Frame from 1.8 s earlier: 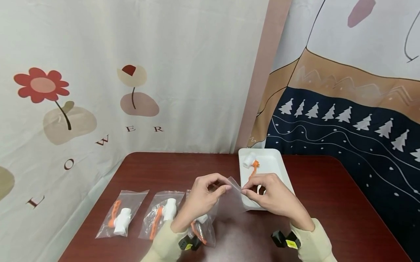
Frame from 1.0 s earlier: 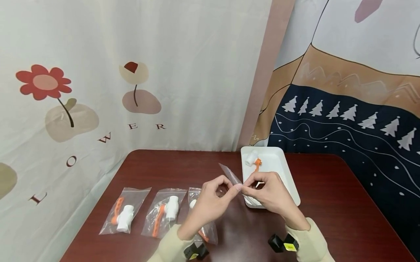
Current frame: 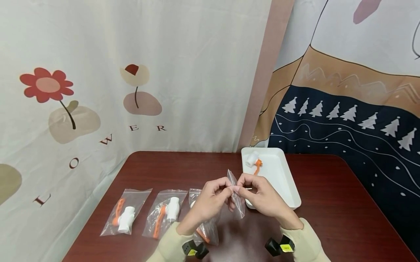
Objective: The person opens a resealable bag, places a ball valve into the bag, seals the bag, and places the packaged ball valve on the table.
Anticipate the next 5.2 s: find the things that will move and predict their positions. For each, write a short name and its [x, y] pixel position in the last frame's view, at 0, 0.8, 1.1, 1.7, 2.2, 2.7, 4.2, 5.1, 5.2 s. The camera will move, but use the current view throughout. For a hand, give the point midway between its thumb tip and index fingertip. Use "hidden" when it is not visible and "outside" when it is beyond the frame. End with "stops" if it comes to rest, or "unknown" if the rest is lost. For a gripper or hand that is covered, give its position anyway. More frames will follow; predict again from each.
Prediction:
clear resealable plastic bag: [236, 195] [235, 194] [232, 194] [230, 195] [227, 193] [219, 191] stops
left hand: [229, 193] [218, 192] [207, 193] [207, 190] [212, 183] [205, 180] [209, 181] stops
right hand: [230, 192] [237, 192] [245, 190] [245, 194] [239, 190] [243, 175] [245, 166] stops

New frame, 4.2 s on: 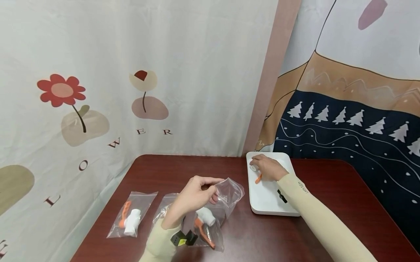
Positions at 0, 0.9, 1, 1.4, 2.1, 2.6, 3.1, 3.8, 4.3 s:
white ball valve with orange handle: [256, 168] [259, 168] [259, 168] [262, 165] [260, 166] [257, 170] [248, 182] [238, 190] [236, 189]
left hand: [214, 185] [215, 185] [215, 185] [215, 185] [216, 184] [216, 184] [219, 185] [221, 185] [223, 182]
right hand: [251, 170] [253, 170] [253, 170] [255, 167] [257, 165] [255, 170] [245, 182] [231, 191] [229, 190]

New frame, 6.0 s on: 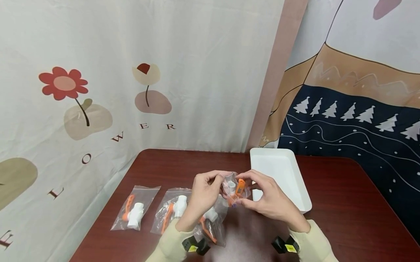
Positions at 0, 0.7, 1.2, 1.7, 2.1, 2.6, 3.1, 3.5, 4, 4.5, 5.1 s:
clear resealable plastic bag: [235, 192] [237, 191] [244, 199] [248, 199] [243, 199] [237, 194] [239, 194] [239, 193] [238, 190] [240, 201] [242, 203]
white ball valve with orange handle: [233, 190] [234, 191] [244, 206] [249, 207] [240, 206] [231, 199] [235, 202] [237, 199] [234, 195] [235, 206] [236, 206]
left hand: [222, 175] [223, 173] [231, 177] [228, 192] [226, 190] [222, 184] [224, 178] [221, 181] [224, 180] [235, 189] [237, 190]
right hand: [231, 191] [233, 199] [244, 198] [252, 196] [259, 195] [254, 193] [257, 186] [256, 185] [255, 183] [240, 189] [238, 193]

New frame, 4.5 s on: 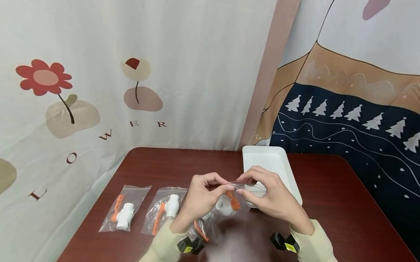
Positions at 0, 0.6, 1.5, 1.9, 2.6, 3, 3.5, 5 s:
left hand: [227, 188] [229, 189] [230, 188] [232, 188] [226, 184] [225, 183] [220, 179] [232, 185]
right hand: [232, 188] [230, 192] [234, 192] [234, 191] [236, 189] [237, 188] [242, 186] [232, 190]

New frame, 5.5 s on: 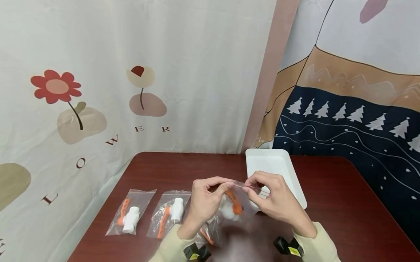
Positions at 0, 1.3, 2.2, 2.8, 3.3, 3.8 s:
clear resealable plastic bag: [236, 202] [230, 194] [231, 179] [218, 173] [214, 174] [211, 175]
white ball valve with orange handle: [230, 208] [225, 202] [229, 191] [214, 181] [211, 180] [208, 181]
left hand: [229, 183] [220, 174] [221, 182] [207, 172] [202, 173] [200, 175]
right hand: [240, 191] [236, 187] [232, 164] [217, 159] [213, 163] [212, 166]

